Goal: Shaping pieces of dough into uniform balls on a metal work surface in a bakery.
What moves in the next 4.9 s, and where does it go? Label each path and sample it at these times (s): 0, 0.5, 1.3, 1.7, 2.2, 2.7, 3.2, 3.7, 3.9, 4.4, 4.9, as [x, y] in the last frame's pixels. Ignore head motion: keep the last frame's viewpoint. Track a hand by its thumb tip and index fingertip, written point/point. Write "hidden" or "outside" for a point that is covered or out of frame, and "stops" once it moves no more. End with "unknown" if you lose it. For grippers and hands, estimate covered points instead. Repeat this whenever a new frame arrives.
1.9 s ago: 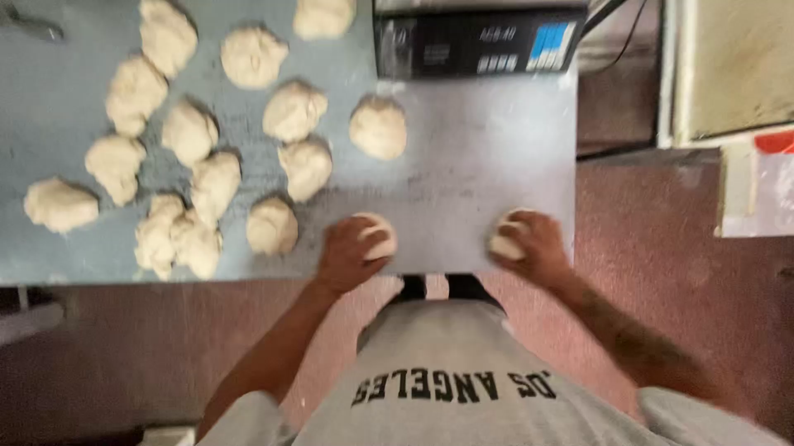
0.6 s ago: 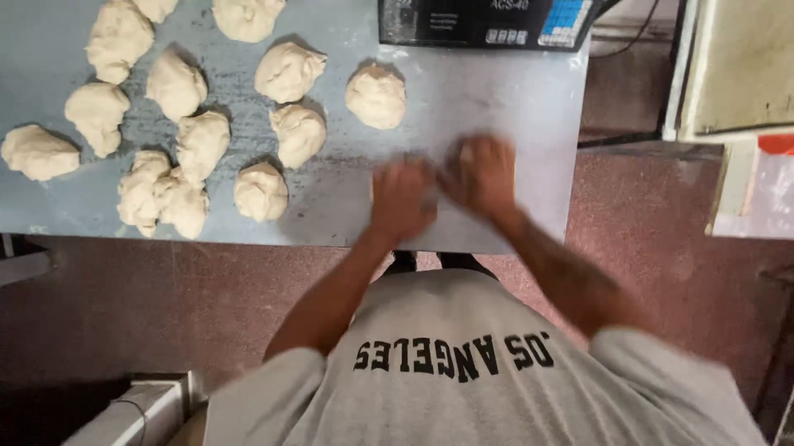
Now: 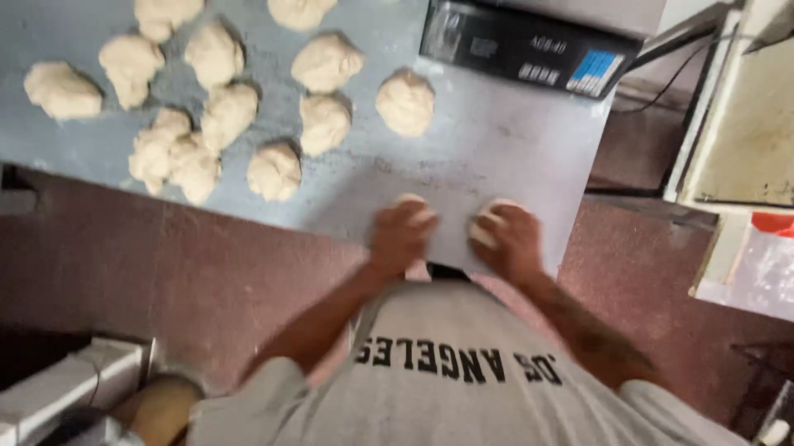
dough piece: [496, 227] [509, 221] [518, 156] [541, 160] [551, 164] [565, 128] stops
dough piece: [408, 221] [407, 219] [399, 176] [383, 188] [371, 191] [390, 233] [542, 188] stops
dough piece: [404, 103] [404, 103] [404, 103] [404, 103] [404, 103] [404, 103] [404, 103] [387, 105] [397, 223] [379, 237] [389, 240]
dough piece: [274, 171] [274, 171] [274, 171] [274, 171] [274, 171] [274, 171] [274, 171] [267, 163] [266, 192] [278, 197] [263, 171]
left hand: [433, 229]/[428, 212] [431, 226]/[425, 204] [424, 179]/[420, 150] [412, 201]/[394, 176] [406, 182]/[380, 156] [414, 246]/[392, 204] [503, 220]/[490, 178] [295, 166]/[284, 154] [300, 200]/[281, 168] [302, 212]/[308, 193] [299, 186]/[286, 163]
right hand: [470, 237]/[473, 218] [488, 232]/[482, 218] [491, 148]/[496, 139] [516, 154]/[534, 137] [526, 151]/[539, 145] [581, 120]/[581, 109] [546, 192]/[562, 176] [376, 117]/[369, 82] [375, 232]/[385, 211] [351, 248]/[355, 221] [355, 248]/[369, 232]

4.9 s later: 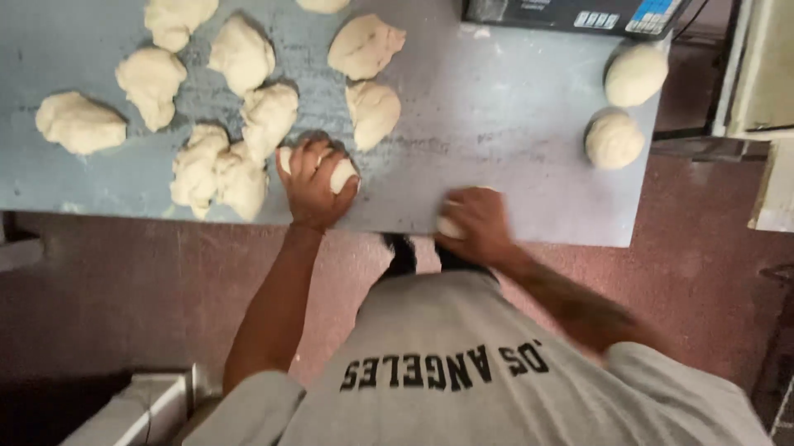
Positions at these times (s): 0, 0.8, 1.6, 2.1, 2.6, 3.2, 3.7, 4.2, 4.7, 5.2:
dough piece: [463, 221] [471, 142] [519, 160] [512, 166] [523, 181] [599, 211] stops
dough piece: [318, 168] [319, 175] [321, 178] [333, 181] [333, 175] [437, 196] [493, 185] [610, 143] [582, 136] [549, 132]
left hand: [361, 178]/[342, 156] [351, 175]/[333, 145] [346, 170]/[335, 152] [352, 170]/[339, 151] [334, 159]/[307, 133] [435, 196]/[424, 185] [474, 144]/[477, 140] [584, 148]/[590, 92] [607, 201]/[616, 66] [525, 104]/[548, 101]
right hand: [428, 234]/[442, 215] [438, 141]/[443, 135] [494, 152]/[517, 125] [487, 143]/[501, 124] [494, 180]/[514, 152] [460, 204]/[467, 174] [601, 181]/[533, 143] [644, 105]/[659, 80] [618, 140]/[551, 107] [580, 129]/[555, 111]

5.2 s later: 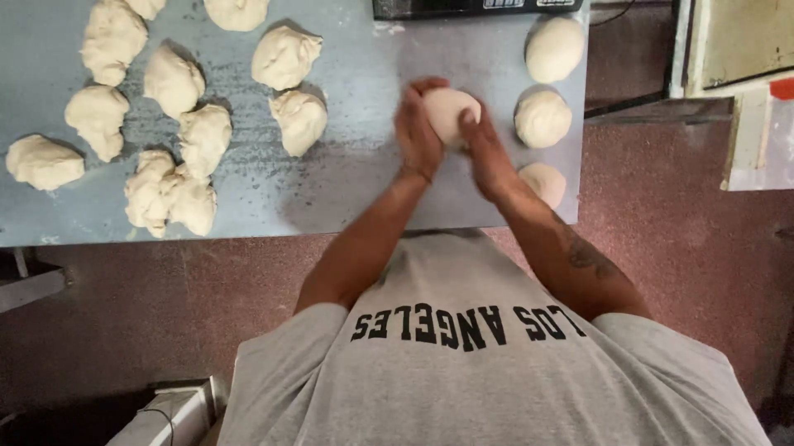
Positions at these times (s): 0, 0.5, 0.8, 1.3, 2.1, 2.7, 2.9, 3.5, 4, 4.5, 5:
dough piece: [450, 116] [479, 48] [464, 53] stops
dough piece: [299, 121] [306, 113] [344, 132] [360, 143] [366, 129] [383, 111] [444, 124] [471, 118] stops
dough piece: [285, 57] [285, 57] [285, 57] [285, 57] [285, 57] [285, 57] [285, 57] [294, 57] [350, 156] [377, 92] [364, 117]
left hand: [410, 92]/[441, 86] [309, 94]/[281, 74] [305, 119]/[310, 102] [348, 117]/[344, 110] [301, 158]/[339, 37] [317, 97]/[373, 64] [389, 124]/[406, 53] [300, 55]/[284, 39] [318, 85]/[371, 54] [334, 41]/[364, 15] [386, 85]/[384, 20]
right hand: [471, 111]/[460, 95] [491, 63]/[521, 11] [335, 113]/[337, 92] [329, 75]/[330, 74] [399, 134]/[361, 77] [403, 145]/[413, 97] [429, 128]/[459, 95] [449, 122]/[488, 88] [383, 105]/[363, 117] [382, 110]/[401, 82] [450, 131]/[390, 63]

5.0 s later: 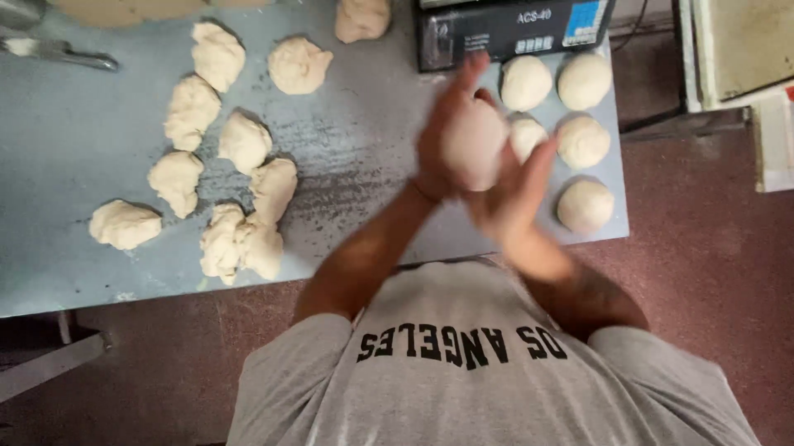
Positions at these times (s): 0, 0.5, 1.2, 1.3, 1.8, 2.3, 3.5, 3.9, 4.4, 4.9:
dough piece: [473, 144] [489, 135] [533, 203] [532, 207] [524, 211] stops
dough piece: [298, 66] [298, 66] [298, 66] [298, 66] [302, 75] [416, 146] [433, 138] [435, 117] [397, 144] [462, 94]
left hand: [481, 117]/[476, 64] [473, 215]/[467, 114] [469, 181]/[500, 140] [433, 155]/[455, 122] [283, 59]/[281, 34] [363, 139]/[384, 130] [420, 135]/[418, 94] [409, 145]/[404, 99] [347, 137]/[386, 111] [369, 142]/[369, 118]
right hand: [554, 147]/[482, 99] [518, 101]/[486, 95] [532, 206]/[552, 184] [526, 213]/[554, 189] [510, 204]/[542, 165] [417, 152]/[424, 127] [454, 113]/[453, 105] [495, 67]/[410, 35] [416, 167]/[426, 127] [461, 124]/[466, 86]

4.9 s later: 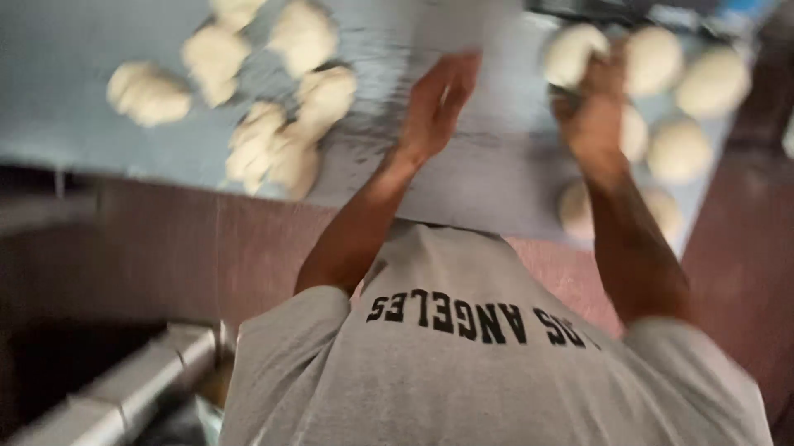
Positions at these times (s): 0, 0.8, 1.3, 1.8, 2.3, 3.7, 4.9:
dough piece: [325, 98] [389, 104] [409, 123] [484, 124] [542, 114] [566, 134] [564, 130]
dough piece: [294, 162] [294, 162] [294, 162] [294, 162] [294, 162] [294, 162] [326, 139]
left hand: [467, 86]/[477, 56] [379, 92]/[378, 49] [353, 89]/[408, 72] [465, 129]/[472, 117] [490, 117]/[517, 75] [514, 141]/[496, 94] [304, 117]/[314, 93]
right hand: [560, 93]/[588, 50] [393, 100]/[405, 87] [477, 144]/[439, 115] [523, 113]/[500, 106] [613, 93]/[600, 36] [578, 151]/[598, 116] [308, 146]/[325, 136]

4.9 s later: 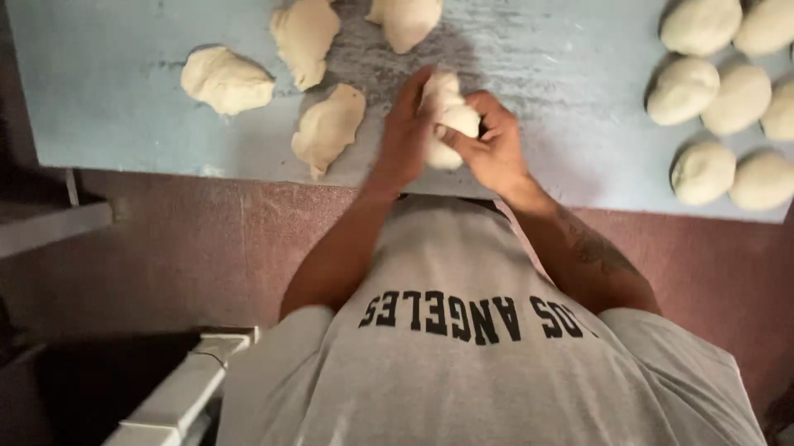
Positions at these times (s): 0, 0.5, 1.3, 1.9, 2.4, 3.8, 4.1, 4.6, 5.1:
dough piece: [448, 119] [548, 112] [754, 45] [727, 54] [675, 81] [638, 172] stops
dough piece: [406, 20] [406, 20] [406, 20] [406, 20] [406, 20] [406, 10] [479, 18] [530, 102] [562, 106]
left hand: [433, 96]/[433, 70] [563, 106]/[546, 88] [745, 35]/outside [714, 70]/outside [700, 100]/[717, 41] [399, 24]/[376, 17] [467, 28]/[457, 13] [512, 60]/[558, 34] [556, 17]/outside
right hand: [440, 128]/[458, 115] [594, 99]/[550, 101] outside outside/[769, 9] [700, 73]/[663, 43] [631, 109]/[659, 72] [563, 71]/[583, 30] [595, 56]/[599, 21] [558, 100]/[588, 50]

